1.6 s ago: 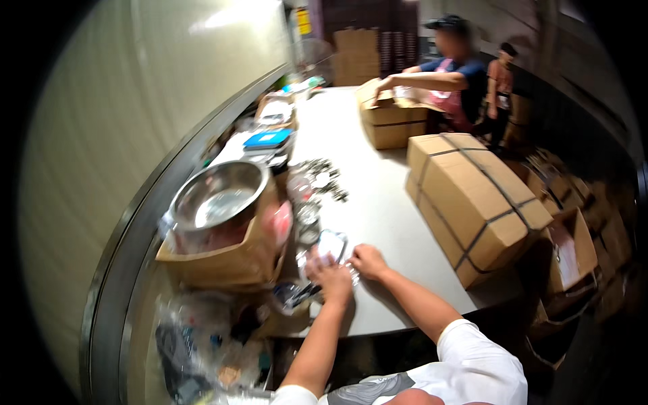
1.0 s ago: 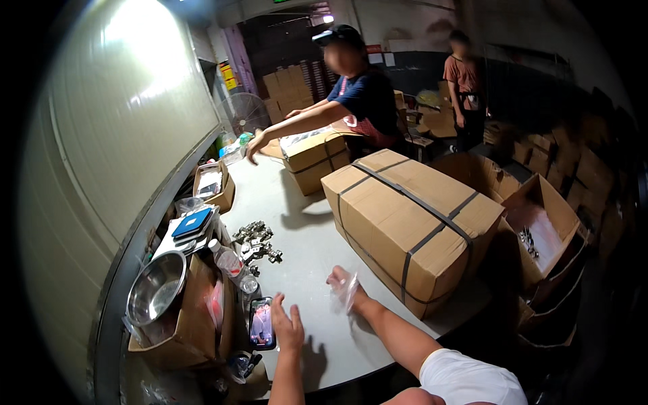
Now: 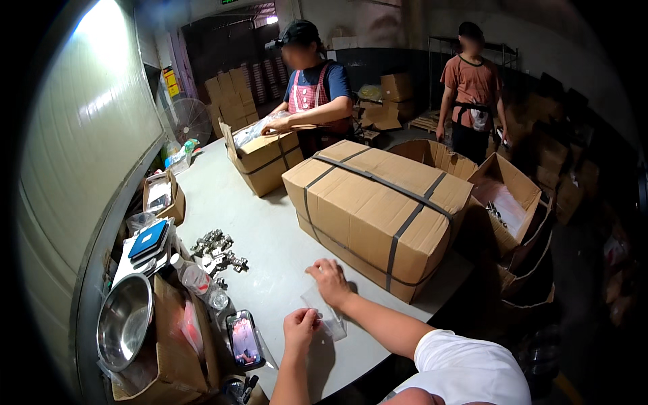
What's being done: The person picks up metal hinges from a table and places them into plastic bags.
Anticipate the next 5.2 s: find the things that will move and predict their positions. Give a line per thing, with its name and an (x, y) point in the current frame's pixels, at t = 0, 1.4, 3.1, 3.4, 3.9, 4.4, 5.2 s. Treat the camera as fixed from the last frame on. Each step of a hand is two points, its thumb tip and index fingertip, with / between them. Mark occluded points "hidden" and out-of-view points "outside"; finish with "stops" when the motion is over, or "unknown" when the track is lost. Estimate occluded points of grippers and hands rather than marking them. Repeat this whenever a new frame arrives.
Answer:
clear plastic bag: (324, 314) (293, 291) (292, 326) (314, 333) (314, 331) (307, 325) (272, 306)
left hand: (313, 310)/(317, 313) (287, 303)/(290, 306) (273, 311)/(262, 308) (306, 325)/(301, 314) (304, 326)/(307, 313) (299, 317)/(301, 311) (286, 308)/(274, 299)
right hand: (317, 275)/(309, 271) (294, 309)/(288, 299) (301, 317)/(309, 311) (301, 296)/(314, 298) (297, 311)/(313, 311) (302, 295)/(291, 277) (297, 337)/(274, 310)

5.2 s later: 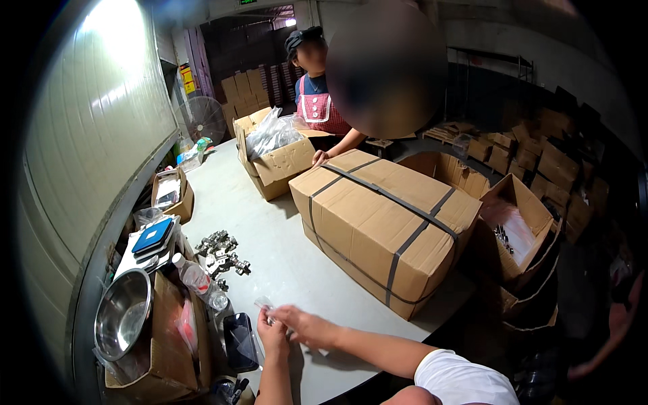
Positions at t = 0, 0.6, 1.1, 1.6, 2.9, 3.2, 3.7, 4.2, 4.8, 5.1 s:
clear plastic bag: (268, 311) (307, 303) (286, 293) (294, 307) (318, 336) (238, 307) (288, 344) (295, 343) (301, 344) (305, 335)
metal hinge: hidden hidden hidden hidden (303, 303) (300, 303) (307, 289) (331, 346) (304, 339) (305, 330)
left hand: (282, 314)/(272, 303) (292, 315)/(279, 295) (293, 313)/(271, 296) (298, 311)/(283, 297) (296, 332)/(300, 311) (244, 317)/(226, 303) (305, 355)/(299, 338) (319, 355)/(308, 337) (334, 357)/(325, 337) (334, 356)/(330, 337)
right hand: (291, 343)/(269, 316) (329, 280)/(329, 267) (278, 245)/(278, 239) (221, 277)/(223, 263) (294, 307)/(293, 283) (301, 309)/(306, 301) (316, 276)/(323, 277) (345, 347)/(350, 341) (335, 359)/(331, 352) (336, 339)/(341, 330)

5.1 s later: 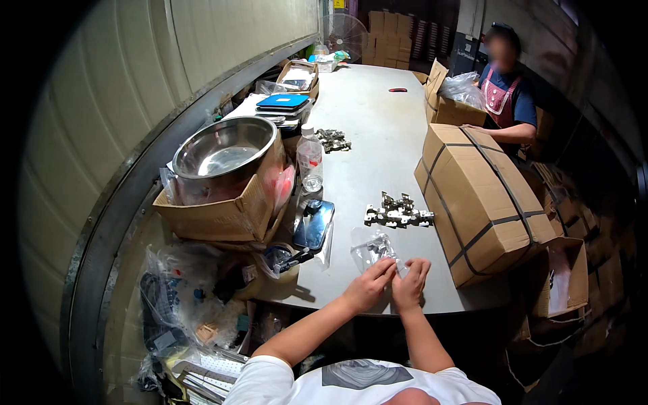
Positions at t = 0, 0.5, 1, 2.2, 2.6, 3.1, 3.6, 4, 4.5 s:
clear plastic bag: (373, 251) (365, 252) (385, 261) (389, 261) (378, 263) (376, 259) (376, 274) (382, 267) (386, 264)
metal hinge: (376, 246) (367, 245) (386, 263) (390, 259) (374, 261) (375, 254) (370, 270) (378, 265) (380, 261)
metal hinge: (383, 217) (378, 213) (401, 237) (411, 290) (395, 261) (398, 255) (392, 270) (404, 265) (408, 261)
left hand: (383, 282)/(393, 264) (380, 281)/(388, 271) (371, 277)/(376, 273) (384, 293)/(399, 277) (388, 307)/(402, 285) (372, 290)/(379, 276) (370, 243)/(371, 242) (372, 263)/(365, 242) (361, 279)/(361, 273)
right hand: (394, 269)/(403, 263) (369, 212)/(377, 207) (410, 250)/(411, 251) (401, 290)/(397, 287) (396, 294)/(396, 287) (377, 294)/(380, 277) (385, 300)/(383, 297) (376, 290)/(380, 281) (406, 284)/(407, 285)

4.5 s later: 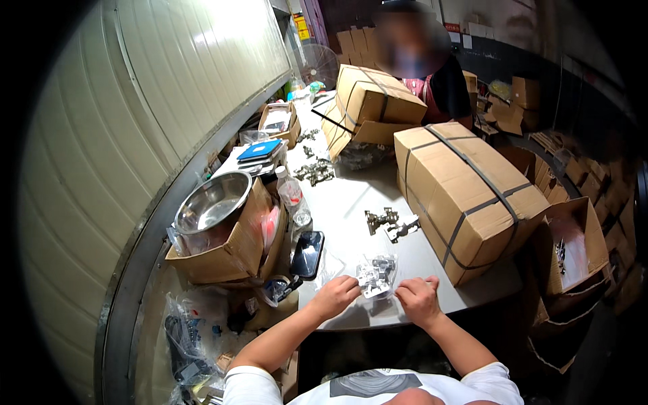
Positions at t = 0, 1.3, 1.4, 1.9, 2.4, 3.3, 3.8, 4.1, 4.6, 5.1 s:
clear plastic bag: (377, 278) (392, 312) (391, 324) (393, 325) (393, 323) (568, 225) hidden hidden hidden hidden
clear plastic bag: (329, 268) (329, 268) (329, 268) (329, 268) (329, 268) (329, 268) (329, 268) (329, 268) (332, 256) (406, 288)
black smartphone: (307, 254) (307, 254) (307, 254) (307, 254) (307, 254) (307, 254) (307, 254) (307, 254) (312, 245) (342, 262)
metal hinge: (371, 276) (386, 317) (387, 326) (391, 329) (390, 324) (568, 232) hidden hidden hidden hidden
metal hinge: (383, 272) (395, 318) (397, 327) (399, 330) (400, 326) (572, 239) hidden hidden hidden hidden
left hand: (357, 296)/(356, 291) (385, 299)/(372, 299) (388, 303)/(374, 304) (392, 312)/(375, 318) (380, 311)/(361, 317) (397, 293)/(393, 287) (388, 290)/(384, 283) (392, 289)/(388, 282) (328, 254)/(315, 243) (355, 277)/(335, 252)
right hand: (399, 294)/(400, 295) (401, 312)/(406, 301) (399, 311)/(403, 303) (398, 316)/(401, 312) (410, 320)/(410, 315) (588, 189)/(588, 199) (520, 169)/(522, 169) (393, 270)/(393, 263) (348, 266)/(341, 263) (420, 272)/(418, 273)

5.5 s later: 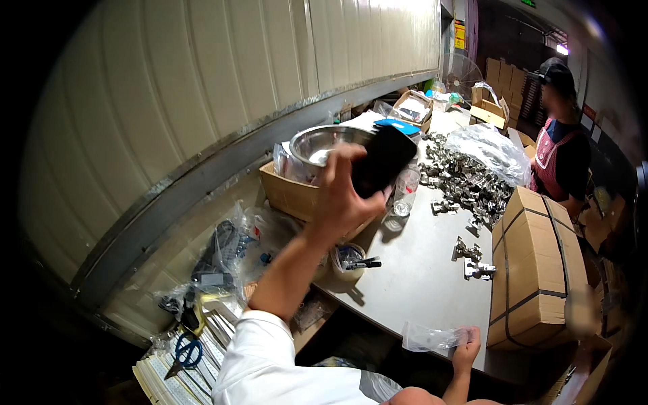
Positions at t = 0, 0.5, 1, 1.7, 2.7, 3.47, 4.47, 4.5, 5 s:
clear plastic bag: (435, 337) (431, 342) (472, 323) (445, 295) (444, 288) (445, 286) (436, 311) (434, 310) (439, 295)
black smartphone: (381, 161) (330, 165) (321, 159) stops
metal hinge: (479, 269) (479, 269) (479, 269) (479, 269) (479, 269) (469, 276) (461, 273) (453, 273) (449, 287)
left hand: (377, 191)/(363, 150) (334, 169)/(327, 142) (441, 329)/(452, 305) (442, 298)/(440, 303) (442, 306)/(438, 307) (421, 269)/(436, 267) (430, 295)/(441, 289) (431, 296)/(442, 289) (443, 285)/(453, 278)
right hand: (463, 330)/(460, 332) (460, 332)/(458, 336) (493, 312)/(489, 315) (465, 303)/(479, 296) (451, 310)/(452, 305) (477, 273)/(477, 271) (478, 273)/(482, 281) (474, 269)/(479, 277) (451, 270)/(463, 266)

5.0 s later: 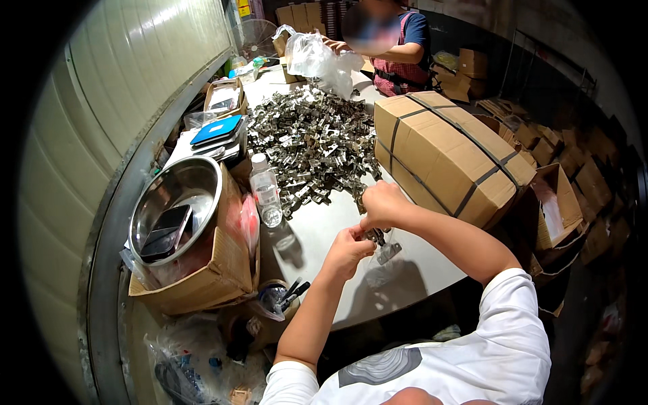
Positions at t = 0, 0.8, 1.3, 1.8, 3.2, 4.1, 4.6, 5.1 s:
clear plastic bag: (383, 261) (390, 261) (367, 244) (357, 262) (353, 264) (358, 266) (374, 272) (370, 285)
metal hinge: (383, 244) (388, 248) (362, 233) (356, 258) (349, 256) (351, 268) (369, 270) (364, 279)
metal hinge: hidden hidden (359, 195) (396, 217) (396, 273) (364, 260) (377, 270) (373, 285)
left hand: (375, 247)/(379, 232) (378, 241)/(380, 217) (356, 240)/(358, 211) (368, 290)/(371, 279) (374, 290)/(375, 267) (395, 305)/(388, 277) (368, 293)/(366, 288) (349, 261)/(341, 250)
right hand: (369, 226)/(376, 213) (378, 233)/(384, 218) (356, 205)/(361, 193) (397, 223)/(395, 213) (404, 286)/(405, 282) (383, 280)/(376, 271) (392, 274)/(392, 266) (388, 307)/(384, 302)

